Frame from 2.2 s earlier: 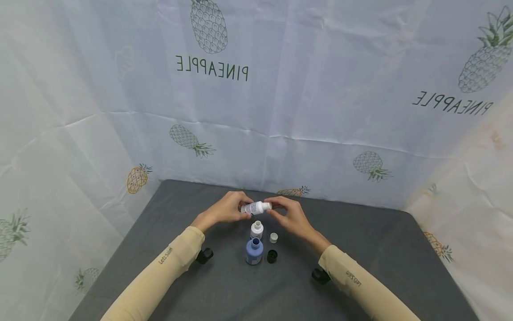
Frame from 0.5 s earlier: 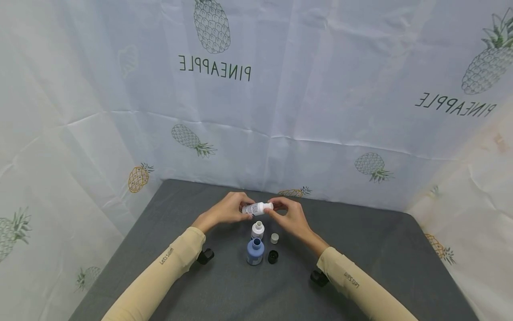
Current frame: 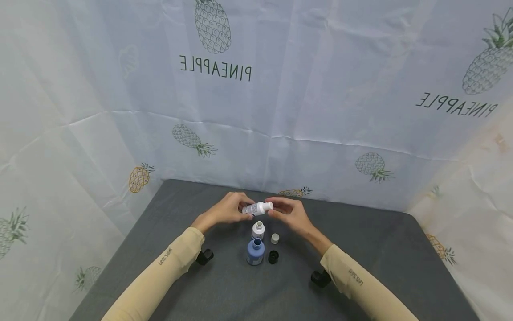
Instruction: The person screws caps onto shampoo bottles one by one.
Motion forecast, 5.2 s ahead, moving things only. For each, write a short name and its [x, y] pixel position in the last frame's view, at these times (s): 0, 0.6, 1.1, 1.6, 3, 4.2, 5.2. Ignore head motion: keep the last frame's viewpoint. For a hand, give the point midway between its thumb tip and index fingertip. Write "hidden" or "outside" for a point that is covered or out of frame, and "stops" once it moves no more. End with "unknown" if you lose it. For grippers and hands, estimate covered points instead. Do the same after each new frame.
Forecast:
right hand: [267, 208] [267, 207] [269, 207] [268, 207] [266, 207] [267, 206] [278, 207]

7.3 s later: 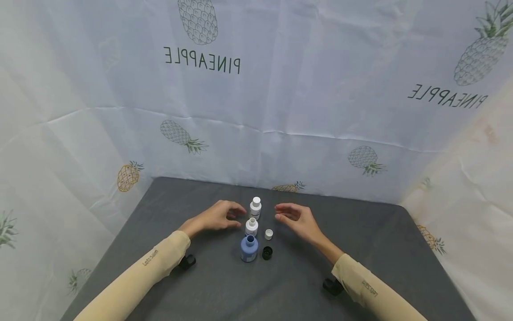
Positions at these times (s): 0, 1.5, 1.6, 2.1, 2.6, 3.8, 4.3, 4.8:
small white shampoo bottle: [251, 227] [248, 225] [246, 224] [244, 219] [243, 216] [248, 218] stops
small white bottle cap: [269, 234] [269, 234] [269, 234] [269, 234] [268, 235] [269, 215] stops
left hand: [243, 222] [246, 232] [245, 231] [242, 225] [240, 223] [246, 223] stops
right hand: [276, 215] [275, 232] [273, 233] [269, 236] [267, 238] [267, 220] stops

